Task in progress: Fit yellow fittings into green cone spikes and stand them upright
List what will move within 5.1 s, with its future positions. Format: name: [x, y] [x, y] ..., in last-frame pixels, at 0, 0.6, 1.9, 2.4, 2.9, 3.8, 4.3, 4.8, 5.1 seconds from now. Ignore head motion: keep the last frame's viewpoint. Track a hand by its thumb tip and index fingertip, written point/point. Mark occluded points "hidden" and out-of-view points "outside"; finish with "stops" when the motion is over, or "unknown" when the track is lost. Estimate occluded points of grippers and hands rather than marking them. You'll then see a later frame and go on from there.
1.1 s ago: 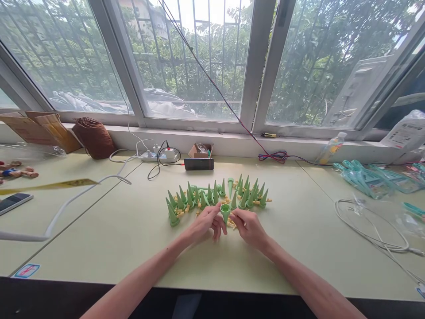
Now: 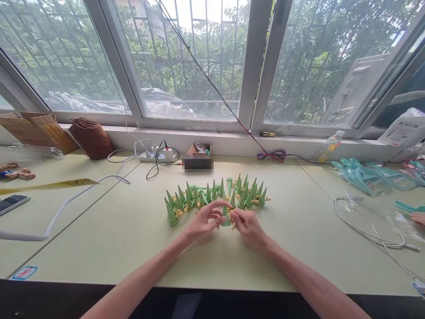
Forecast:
green cone spike: [226, 217] [231, 206] [227, 218] [228, 216] [229, 221] [229, 221] [221, 216] stops
left hand: [227, 217]/[231, 207] [224, 210]/[223, 196] [230, 220]/[226, 218] [229, 216]/[230, 209] [230, 215]/[226, 211] [230, 215]/[229, 209] [223, 207]/[225, 203] [223, 204]/[222, 202] [223, 206]/[221, 202]
right hand: [232, 213]/[235, 225] [236, 207]/[239, 219] [233, 211]/[238, 225] [235, 209]/[240, 223] [233, 211]/[238, 224] [233, 210]/[239, 224] [238, 206]/[240, 220] [235, 209]/[235, 216] [231, 216]/[229, 219]

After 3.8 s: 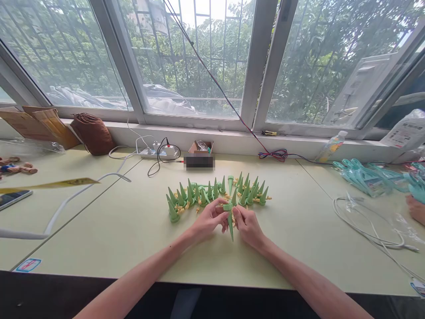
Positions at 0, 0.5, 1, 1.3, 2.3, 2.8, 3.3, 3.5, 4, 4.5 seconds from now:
green cone spike: [230, 219] [222, 213] [222, 211] [220, 212] [221, 220] [221, 225] stops
left hand: [231, 213]/[230, 207] [224, 205]/[226, 201] [224, 202]/[223, 199] [224, 203]/[222, 200] [227, 208]/[224, 206] [226, 212]/[224, 212] [228, 218]/[230, 216] [229, 219]/[230, 217] [228, 216]/[228, 217] [227, 211]/[229, 215]
right hand: [234, 208]/[239, 222] [238, 204]/[241, 218] [235, 207]/[235, 214] [231, 214]/[229, 217] [233, 212]/[232, 217] [236, 206]/[233, 209] [232, 209]/[231, 212] [231, 211]/[230, 214] [229, 214]/[229, 216] [232, 209]/[230, 211]

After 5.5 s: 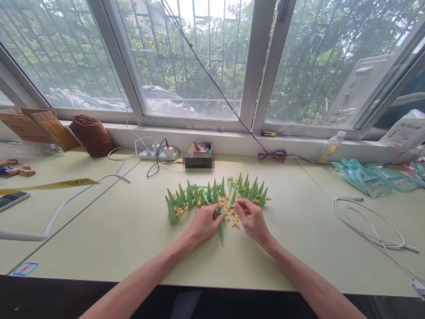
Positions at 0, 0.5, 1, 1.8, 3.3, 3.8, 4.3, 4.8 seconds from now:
right hand: [237, 205]/[235, 209] [237, 204]/[237, 207] [236, 207]/[236, 212] [234, 208]/[234, 212] [231, 209]/[234, 220] [231, 211]/[231, 216] [230, 211]/[232, 214] [231, 209]/[236, 222]

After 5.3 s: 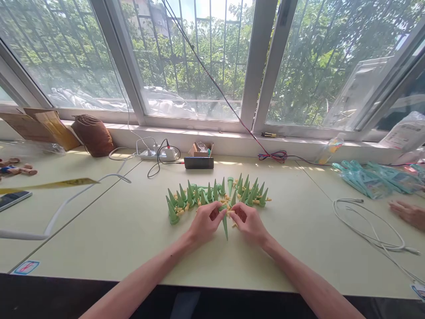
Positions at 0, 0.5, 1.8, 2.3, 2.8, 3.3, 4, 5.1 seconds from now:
right hand: [230, 213]/[232, 215] [230, 213]/[232, 217] [231, 210]/[234, 221] [231, 211]/[237, 222] [230, 212]/[232, 214] [232, 209]/[236, 223] [232, 209]/[237, 224] [230, 213]/[232, 218]

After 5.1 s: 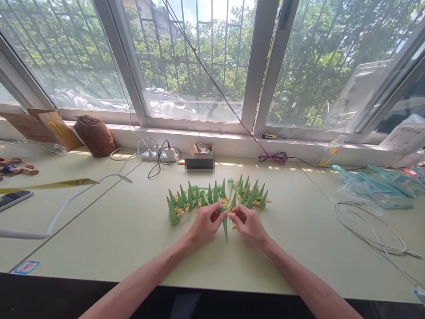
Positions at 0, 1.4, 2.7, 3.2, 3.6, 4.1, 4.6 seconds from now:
green cone spike: [225, 223] [226, 223] [226, 219] [226, 220] [226, 220] [223, 216] [222, 215]
left hand: [226, 213]/[223, 216] [227, 216]/[225, 214] [225, 211]/[221, 214] [225, 211]/[222, 213] [226, 215]/[224, 212] [228, 219]/[227, 209] [228, 215]/[226, 205]
right hand: [230, 214]/[233, 219] [233, 209]/[240, 227] [236, 208]/[233, 210] [233, 211]/[231, 212] [233, 211]/[231, 214] [232, 211]/[235, 226] [231, 213]/[231, 214]

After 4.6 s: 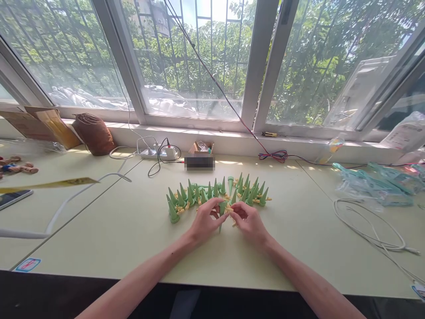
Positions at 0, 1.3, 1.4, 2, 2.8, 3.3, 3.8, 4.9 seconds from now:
right hand: [231, 211]/[231, 212] [234, 208]/[236, 218] [232, 210]/[233, 213] [231, 211]/[233, 215] [232, 211]/[234, 218] [232, 210]/[234, 220] [233, 210]/[239, 222] [234, 204]/[240, 219]

